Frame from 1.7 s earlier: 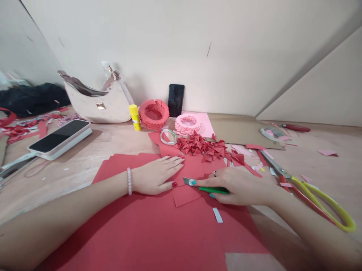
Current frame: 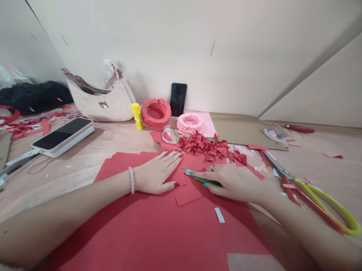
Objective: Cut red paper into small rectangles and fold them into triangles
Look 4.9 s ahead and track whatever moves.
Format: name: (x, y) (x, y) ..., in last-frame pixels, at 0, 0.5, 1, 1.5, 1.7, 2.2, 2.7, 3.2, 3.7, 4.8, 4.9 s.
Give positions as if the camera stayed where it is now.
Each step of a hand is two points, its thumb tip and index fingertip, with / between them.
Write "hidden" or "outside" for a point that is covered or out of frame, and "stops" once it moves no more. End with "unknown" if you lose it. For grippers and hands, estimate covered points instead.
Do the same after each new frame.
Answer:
green utility knife: (209, 181) (205, 179) (206, 176) (207, 171) (204, 190) (231, 188) stops
small red paper rectangle: (179, 172) (179, 172) (180, 172) (181, 165) (176, 164) (190, 169) (194, 167) (197, 191) (197, 211) (193, 191) (193, 191)
right hand: (211, 180)/(191, 172) (207, 179)/(189, 170) (207, 175)/(190, 163) (212, 175)/(193, 161) (210, 191)/(189, 183) (202, 173)/(197, 158) (213, 173)/(204, 166) (200, 181)/(202, 165) (193, 190)/(192, 187) (188, 192)/(199, 198) (188, 192)/(191, 200)

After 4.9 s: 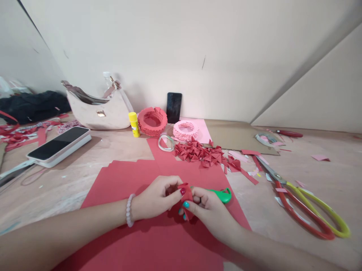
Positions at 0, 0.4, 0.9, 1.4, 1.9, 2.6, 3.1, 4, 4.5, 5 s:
small red paper rectangle: (187, 199) (187, 199) (189, 214) (191, 213) (190, 214) (191, 213) (190, 211) (191, 214) (195, 222) (187, 204)
left hand: (188, 191)/(184, 198) (190, 192)/(182, 200) (187, 201)/(180, 209) (188, 200)/(179, 209) (190, 202)/(182, 211) (182, 201)/(178, 210) (179, 196)/(174, 208) (182, 197)/(180, 205) (180, 206)/(177, 216) (175, 189)/(164, 198)
right hand: (182, 200)/(185, 207) (181, 200)/(180, 210) (188, 192)/(188, 200) (189, 193)/(188, 197) (187, 196)/(190, 199) (189, 194)/(189, 200) (191, 192)/(188, 197) (188, 199)/(184, 204) (197, 211)/(194, 215) (203, 209)/(206, 213)

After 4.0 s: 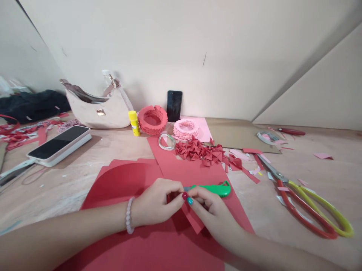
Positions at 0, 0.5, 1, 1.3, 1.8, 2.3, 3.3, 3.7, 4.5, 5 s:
small red paper rectangle: (192, 213) (196, 222) (188, 204) (186, 203) (182, 201) (184, 201) (186, 206) (191, 211) (190, 205) (190, 201)
left hand: (182, 196)/(180, 204) (181, 206)/(178, 215) (175, 188)/(164, 197) (176, 184)/(166, 195) (183, 188)/(178, 199) (183, 188)/(186, 196) (181, 199)/(186, 200) (180, 201)/(184, 206) (180, 186)/(182, 192) (181, 201)/(189, 211)
right hand: (188, 198)/(184, 203) (198, 210)/(194, 214) (204, 208)/(207, 213) (203, 201)/(201, 207) (194, 204)/(190, 207) (192, 201)/(195, 208) (197, 206)/(194, 206) (196, 201)/(195, 205) (202, 201)/(193, 194) (195, 193)/(194, 195)

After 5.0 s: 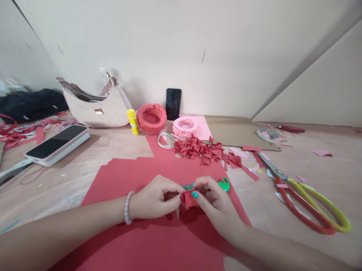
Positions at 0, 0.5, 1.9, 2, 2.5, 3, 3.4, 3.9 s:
small red paper rectangle: (189, 199) (189, 202) (189, 199) (188, 191) (189, 205) (185, 201) (186, 206) (187, 202)
left hand: (180, 199)/(188, 209) (183, 203)/(187, 215) (178, 196)/(180, 210) (177, 191)/(182, 205) (181, 203)/(177, 215) (179, 196)/(174, 212) (178, 206)/(182, 210) (173, 196)/(180, 203)
right hand: (194, 191)/(193, 192) (193, 196)/(193, 198) (195, 189)/(190, 191) (196, 188)/(193, 189) (198, 204)/(195, 209) (192, 197)/(196, 204) (194, 209)/(194, 216) (198, 199)/(195, 205)

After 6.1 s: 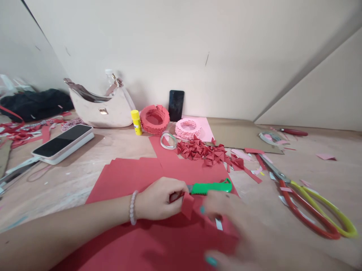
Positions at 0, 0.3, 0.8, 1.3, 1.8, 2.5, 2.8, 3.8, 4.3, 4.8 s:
small red paper rectangle: (187, 205) (191, 201) (188, 207) (190, 210) (191, 211) (191, 211) (193, 213) (195, 210) (196, 194) (191, 198)
left hand: (178, 199)/(184, 203) (179, 198)/(174, 202) (183, 198)/(181, 207) (191, 199)/(179, 208) (186, 201)/(177, 210) (179, 204)/(174, 208) (180, 206)/(174, 208) (181, 207)/(180, 218) (185, 191)/(185, 200) (186, 203)/(187, 213)
right hand: (203, 250)/(196, 216) (199, 198)/(190, 195) (203, 199)/(192, 201) (198, 206)/(192, 204) (195, 202)/(191, 200) (196, 203)/(190, 199) (194, 200)/(190, 198) (196, 194)/(191, 188) (201, 197)/(190, 194) (194, 193)/(195, 198)

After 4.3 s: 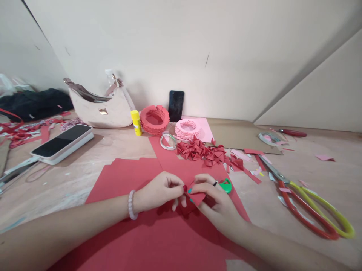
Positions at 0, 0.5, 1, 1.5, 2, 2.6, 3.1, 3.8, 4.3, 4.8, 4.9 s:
small red paper rectangle: (196, 195) (191, 198) (192, 199) (192, 197) (195, 198) (191, 197) (189, 202) (189, 204) (188, 204) (187, 208) (187, 208)
left hand: (185, 192)/(185, 201) (186, 203)/(187, 214) (189, 205)/(189, 215) (184, 201)/(189, 208) (181, 204)/(181, 211) (179, 197)/(178, 201) (189, 194)/(175, 201) (191, 195)/(180, 207) (192, 195)/(187, 208) (191, 196)/(185, 212) (191, 197)/(186, 212)
right hand: (201, 197)/(190, 194) (194, 193)/(195, 198) (194, 195)/(196, 198) (194, 194)/(195, 193) (193, 202)/(189, 189) (199, 197)/(191, 190) (193, 190)/(201, 209) (190, 195)/(198, 219) (192, 193)/(197, 219) (191, 199)/(195, 220) (190, 199)/(194, 215)

